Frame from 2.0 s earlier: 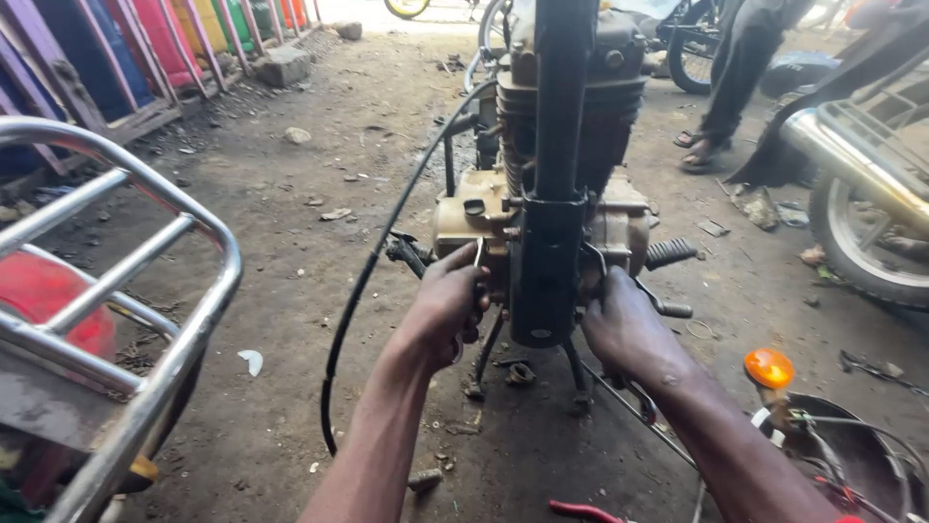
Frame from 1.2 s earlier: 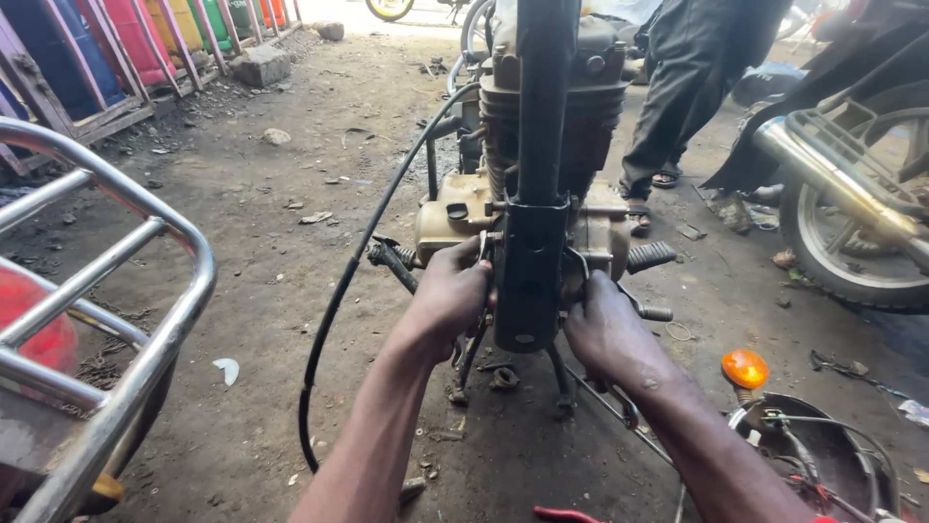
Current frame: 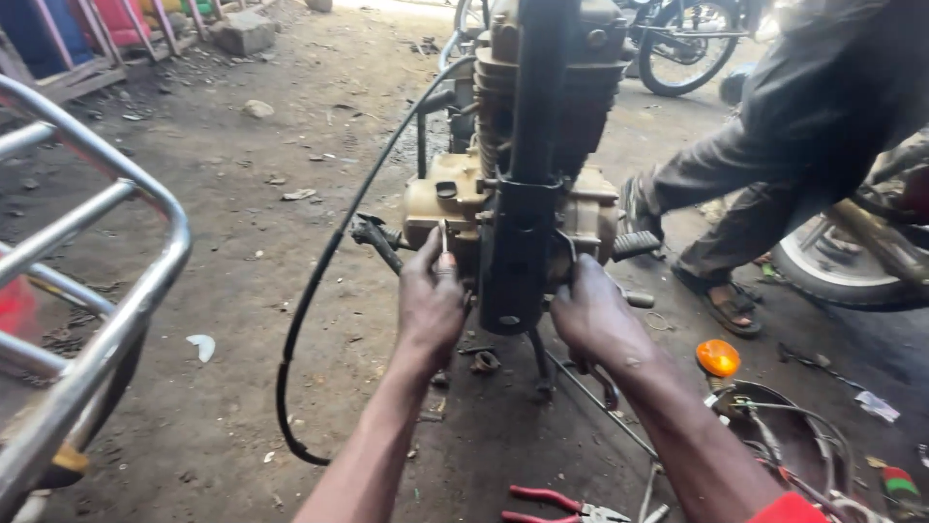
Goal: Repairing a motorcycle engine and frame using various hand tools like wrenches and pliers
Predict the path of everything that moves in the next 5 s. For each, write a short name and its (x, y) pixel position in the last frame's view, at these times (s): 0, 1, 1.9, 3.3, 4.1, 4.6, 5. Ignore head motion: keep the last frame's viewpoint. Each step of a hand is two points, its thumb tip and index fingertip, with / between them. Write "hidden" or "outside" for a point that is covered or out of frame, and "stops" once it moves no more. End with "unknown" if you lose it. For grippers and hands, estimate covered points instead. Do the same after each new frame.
short silver combination spanner: (441, 261) (447, 247) (444, 245) (459, 268) stops
metal socket wrench: hidden hidden outside outside (666, 503) (660, 478) (665, 462)
left hand: (450, 255)/(446, 223) (490, 222)/(493, 231) (485, 229)/(484, 229) (487, 251)/(499, 219) (483, 252)/(498, 225) (479, 251)/(496, 227) (480, 259)/(499, 232)
right hand: (554, 295)/(555, 297) (557, 291)/(554, 298) (561, 287)/(558, 292) (571, 290)/(572, 307) outside (672, 473)/(665, 476) (692, 464)/(663, 442)

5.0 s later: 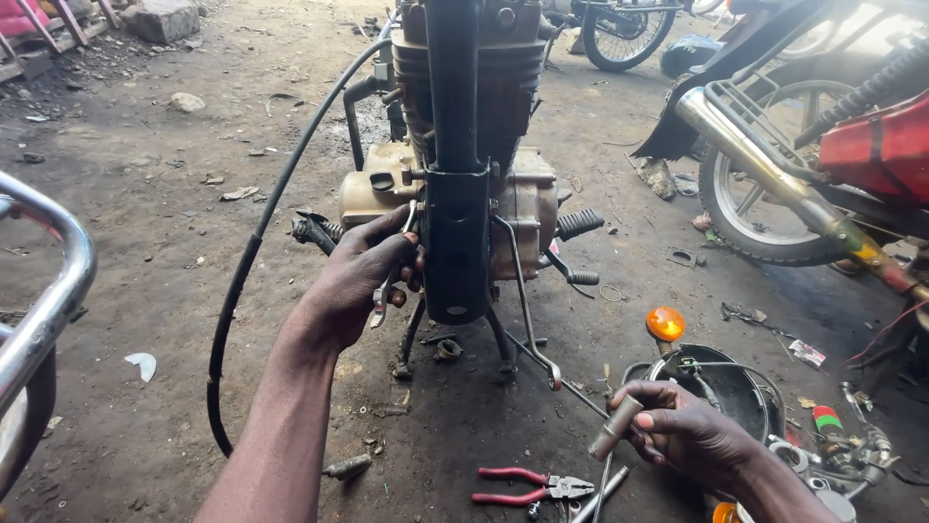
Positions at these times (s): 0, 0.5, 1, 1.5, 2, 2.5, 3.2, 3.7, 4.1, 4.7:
short silver combination spanner: (395, 263) (396, 263) (396, 257) (410, 249) (399, 257) (410, 242) (395, 243) (369, 242) (396, 259) (339, 240)
left hand: (417, 245)/(436, 216) (419, 241)/(439, 218) (416, 240)/(414, 207) (413, 259)/(410, 212) (438, 239)/(449, 205) (422, 232)/(427, 207) (391, 232)/(400, 186) (396, 219)/(418, 215) (418, 223)/(421, 214) (337, 241)/(321, 207)
right hand: (639, 425)/(613, 406) (637, 422)/(604, 409) (547, 288)/(545, 283) (508, 288)/(503, 308) (513, 289)/(508, 310) (518, 287)/(511, 304) (517, 296)/(515, 304) (513, 291)/(509, 297) (515, 295)/(511, 306) (518, 297)/(514, 303)

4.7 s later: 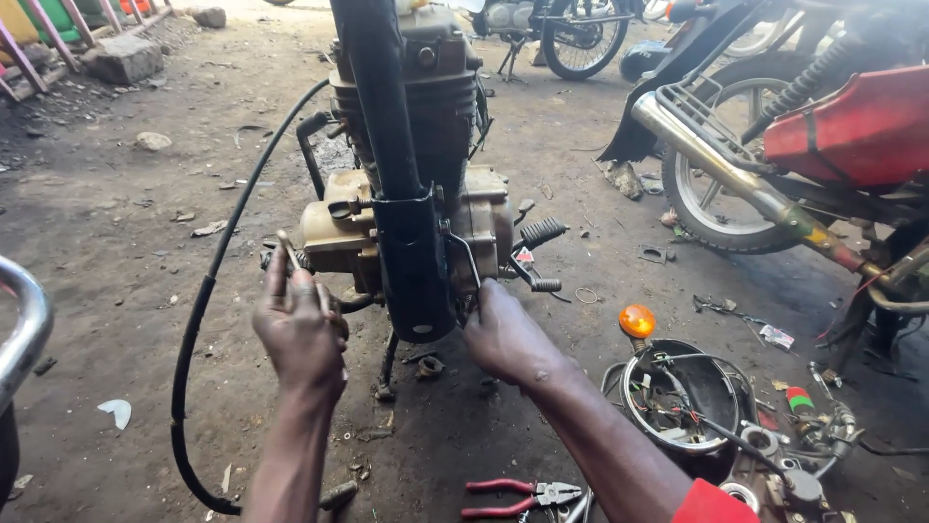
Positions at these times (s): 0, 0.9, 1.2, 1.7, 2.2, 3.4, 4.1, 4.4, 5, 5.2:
short silver combination spanner: (299, 272) (329, 263) (336, 278) (344, 298) (327, 279) (355, 289) (347, 304) (324, 265) (364, 300) (369, 300)
left hand: (296, 272)/(278, 241) (327, 252)/(339, 236) (370, 235)/(378, 222) (364, 243)/(368, 235) (361, 250)/(377, 249) (368, 245)/(379, 244) (353, 272)/(355, 233) (363, 233)/(371, 246) (374, 267)/(374, 224) (376, 277)/(371, 228)
right hand: (477, 311)/(476, 317) (469, 303)/(467, 312) (468, 307)/(466, 318) (470, 302)/(466, 316) (468, 305)/(462, 315) (460, 303)/(453, 324) (468, 321)/(475, 301) (470, 317)/(471, 307) stops

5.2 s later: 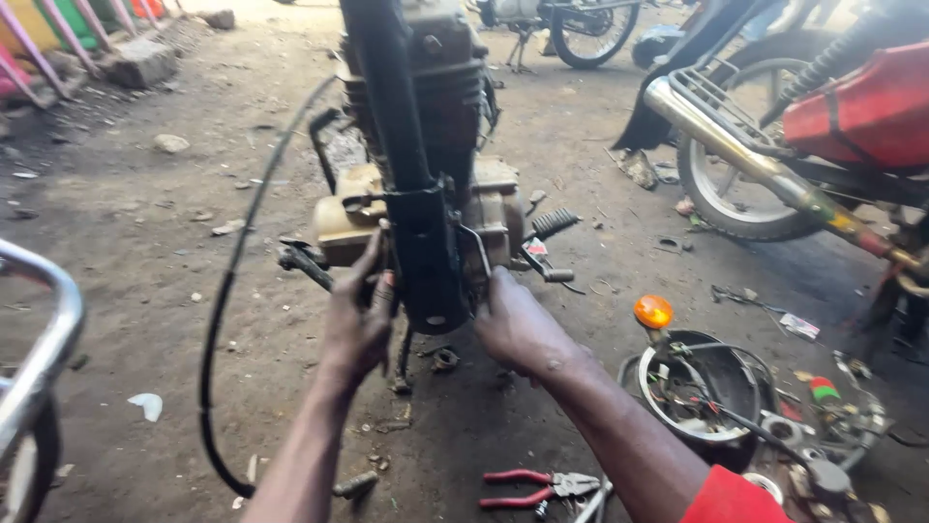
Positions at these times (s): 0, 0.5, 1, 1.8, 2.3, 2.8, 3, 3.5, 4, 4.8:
short silver combination spanner: (385, 293) (367, 296) (347, 255) (380, 294) (367, 273) (341, 241) (358, 263) (373, 274) (388, 278) (384, 333)
long offset ring spanner: (495, 296) (496, 298) (494, 295) (495, 301) (494, 299) (494, 298) (493, 299) (495, 297) (495, 296) (512, 360)
left hand: (391, 271)/(385, 223) (373, 272)/(378, 237) (386, 228)/(392, 233) (388, 276)/(390, 235) (384, 246)/(402, 225) (371, 226)/(377, 229) (381, 239)/(394, 236) (383, 248)/(405, 239) (388, 272)/(384, 225) (397, 336)/(389, 295)
right hand: (483, 306)/(486, 302) (487, 305)/(488, 304) (478, 311)/(480, 309) (481, 314)/(485, 314) (475, 317)/(479, 313) (483, 304)/(481, 307) (480, 306)/(481, 312) (481, 299)/(482, 307) (480, 299)/(482, 309) (499, 352)/(494, 363)

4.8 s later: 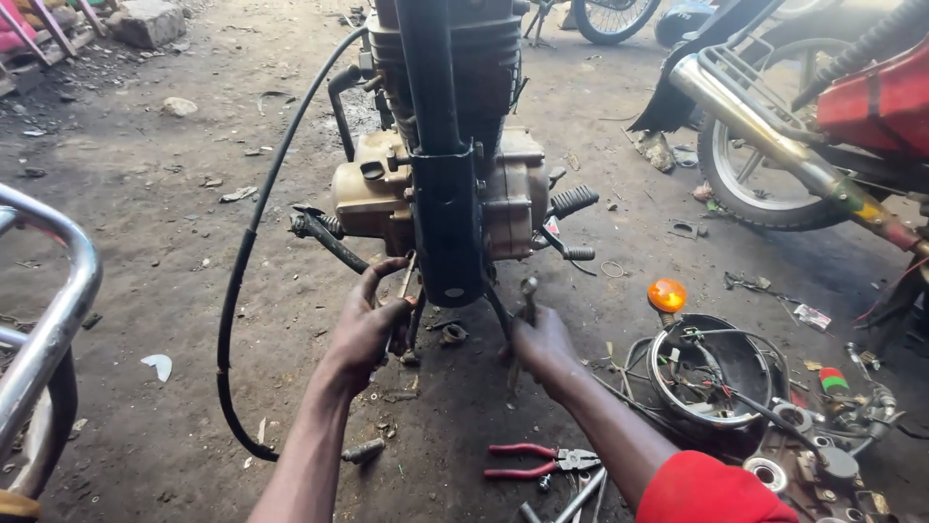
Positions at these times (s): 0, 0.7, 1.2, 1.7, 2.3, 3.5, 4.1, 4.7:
short silver combination spanner: (398, 301) (396, 327) (406, 318) (404, 294) (413, 291) hidden hidden hidden
long offset ring spanner: (523, 334) (508, 309) (527, 342) (526, 351) (510, 301) (515, 325) (515, 301) (537, 332)
left hand: (411, 305)/(404, 263) (419, 311)/(427, 276) (426, 311)/(433, 286) (453, 303)/(430, 288) (451, 293)/(415, 281) (450, 295)/(422, 277) stops
right hand: (511, 325)/(504, 336) (491, 278)/(495, 291) (519, 301)/(516, 315) (501, 308)/(505, 332) (492, 287)/(501, 292) (482, 288)/(480, 280) (504, 293)/(498, 288) (501, 290)/(501, 306)

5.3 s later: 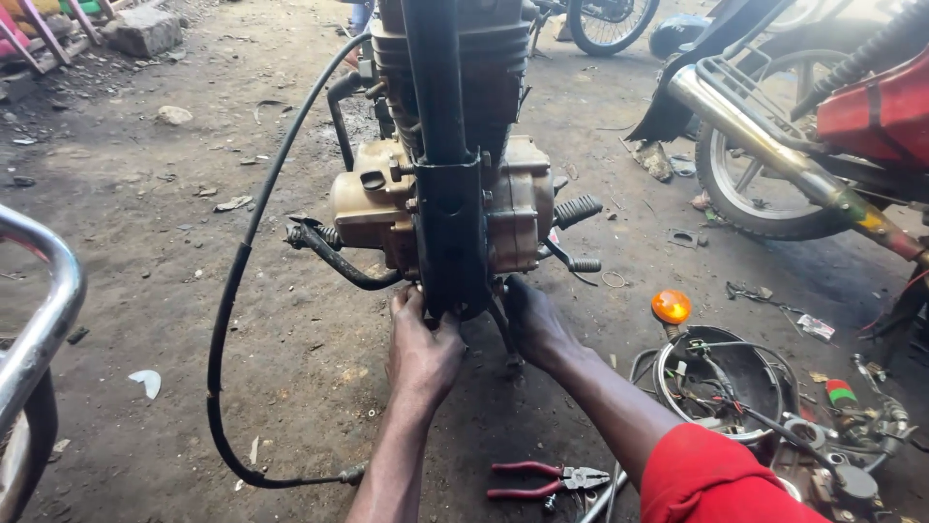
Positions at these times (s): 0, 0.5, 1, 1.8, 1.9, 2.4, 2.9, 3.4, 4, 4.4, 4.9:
long offset ring spanner: (511, 309) (532, 346) (511, 338) (508, 313) (507, 312) (517, 337) (526, 340) (543, 359) (504, 304) (539, 356) (514, 299)
right hand: (502, 289)/(503, 304) (517, 320)/(513, 332) (493, 303)/(484, 309) (495, 301)/(491, 318) (496, 283)/(490, 317) (498, 316)/(493, 317) (504, 320)/(500, 329) (509, 314)/(509, 326) (492, 292)/(494, 297) (508, 309)/(509, 319) (507, 296)/(510, 291)

